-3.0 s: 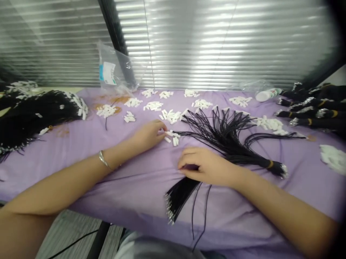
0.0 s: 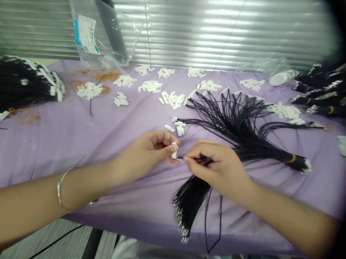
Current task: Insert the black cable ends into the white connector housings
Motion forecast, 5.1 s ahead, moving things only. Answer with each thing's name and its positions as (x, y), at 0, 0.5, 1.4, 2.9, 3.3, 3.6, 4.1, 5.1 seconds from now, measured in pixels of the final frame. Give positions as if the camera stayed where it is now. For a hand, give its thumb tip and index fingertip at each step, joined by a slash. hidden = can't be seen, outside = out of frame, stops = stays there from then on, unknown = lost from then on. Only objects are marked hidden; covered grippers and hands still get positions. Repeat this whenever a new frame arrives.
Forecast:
black cable with metal tip: (181, 158) (182, 157) (184, 156) (189, 151) (185, 154) (182, 154) (185, 147) (180, 152)
right hand: (189, 160)/(189, 166) (189, 158)/(187, 163) (192, 159)/(193, 163) (194, 153)/(200, 160) (192, 155)/(197, 162) (190, 155)/(193, 162) (188, 152)/(188, 156) (188, 155)/(180, 153)

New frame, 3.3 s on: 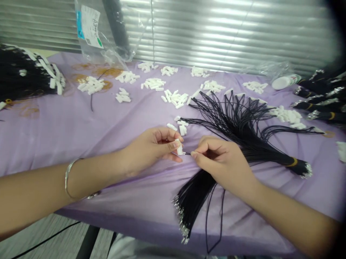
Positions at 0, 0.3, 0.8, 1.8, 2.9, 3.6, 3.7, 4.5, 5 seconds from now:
black cable with metal tip: hidden hidden hidden hidden (186, 175) (189, 149) (189, 153) (184, 156) (188, 153)
right hand: (194, 155)/(200, 162) (193, 155)/(196, 162) (192, 152)/(192, 156) (192, 155)/(184, 152) (191, 174)/(190, 175) (195, 157)/(196, 160) (195, 160)/(197, 162) (194, 159)/(194, 164) (197, 156)/(195, 159)

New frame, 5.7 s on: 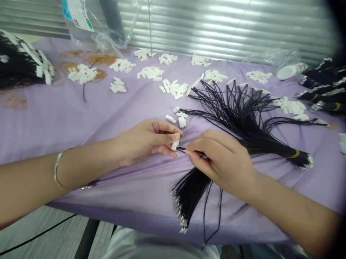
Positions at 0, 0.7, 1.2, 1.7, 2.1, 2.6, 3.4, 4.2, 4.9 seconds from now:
black cable with metal tip: (182, 149) (180, 149) (188, 152) (188, 154) hidden hidden hidden hidden hidden
left hand: (181, 139)/(183, 138) (183, 141)/(185, 143) (184, 142)/(186, 141) (184, 142)/(186, 140) (187, 147)/(187, 142) (185, 144)/(188, 140) stops
right hand: (190, 152)/(190, 153) (189, 149)/(187, 151) (196, 142)/(198, 148) (194, 148)/(195, 149) (201, 144)/(195, 145) (197, 145)/(194, 145) (194, 162)/(189, 155) (198, 145)/(199, 147) (195, 144)/(193, 146)

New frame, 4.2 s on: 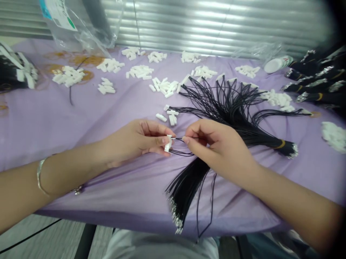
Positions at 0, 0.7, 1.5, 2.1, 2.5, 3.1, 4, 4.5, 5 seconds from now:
white connector housing: (168, 143) (168, 145) (168, 143) (167, 142) (167, 141) (169, 142) (167, 145) (168, 145) (167, 132)
black cable with metal tip: hidden hidden hidden (167, 177) (180, 138) (179, 139) (175, 141) (176, 141) hidden
left hand: (173, 141)/(176, 138) (174, 142)/(175, 139) (175, 141)/(177, 139) (174, 139)/(177, 138) (174, 139)/(177, 137) (174, 141)/(178, 140) (174, 144)/(176, 142) (174, 145)/(176, 144) (169, 133)/(174, 124)
right hand: (187, 142)/(188, 145) (183, 141)/(182, 144) (175, 173)/(173, 166) (173, 168)/(174, 169) (189, 145)/(185, 148) (187, 141)/(188, 145) (179, 144)/(182, 146) (181, 144)/(183, 146) (179, 190)/(179, 183)

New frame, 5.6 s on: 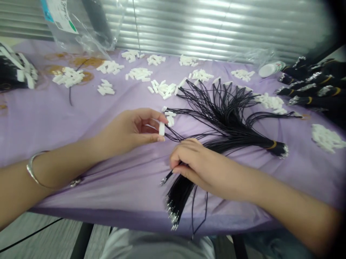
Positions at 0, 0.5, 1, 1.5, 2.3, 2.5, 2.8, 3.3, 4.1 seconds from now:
white connector housing: (162, 129) (160, 133) (160, 134) (162, 135) (163, 138) stops
pair of black cables with metal tips: (169, 176) (172, 161) (173, 155) (175, 145) (173, 144) (173, 143) (173, 143) (173, 145) (173, 146)
left hand: (167, 139)/(169, 126) (167, 136)/(167, 135) (168, 135)/(170, 136) (169, 137)/(170, 137) (169, 140)/(171, 140) (168, 140)/(171, 139) (169, 140)/(171, 139) (167, 140)/(170, 140) (168, 142)/(170, 143)
right hand: (174, 169)/(176, 172) (179, 159)/(179, 160) (179, 150)/(179, 154) (182, 145)/(185, 150) stops

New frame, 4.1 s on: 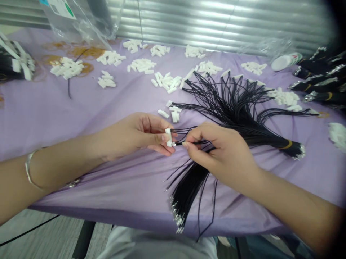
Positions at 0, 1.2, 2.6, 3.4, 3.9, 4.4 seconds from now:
white connector housing: (169, 137) (168, 136) (167, 137) (168, 138) (168, 138) (171, 144)
pair of black cables with metal tips: (179, 144) (179, 142) (173, 142) (176, 144) (179, 145) (182, 151)
pair of black cables with metal tips: hidden hidden hidden (177, 188) (184, 167) (187, 139)
left hand: (174, 139)/(177, 141) (174, 139)/(176, 141) (174, 139)/(176, 140) (175, 139)/(174, 142) (174, 140)/(175, 140) (178, 145)/(183, 147)
right hand: (189, 145)/(190, 148) (187, 144)/(188, 147) (178, 144)/(179, 148) (183, 178)/(186, 183) (191, 165)/(186, 167) (197, 145)/(201, 148)

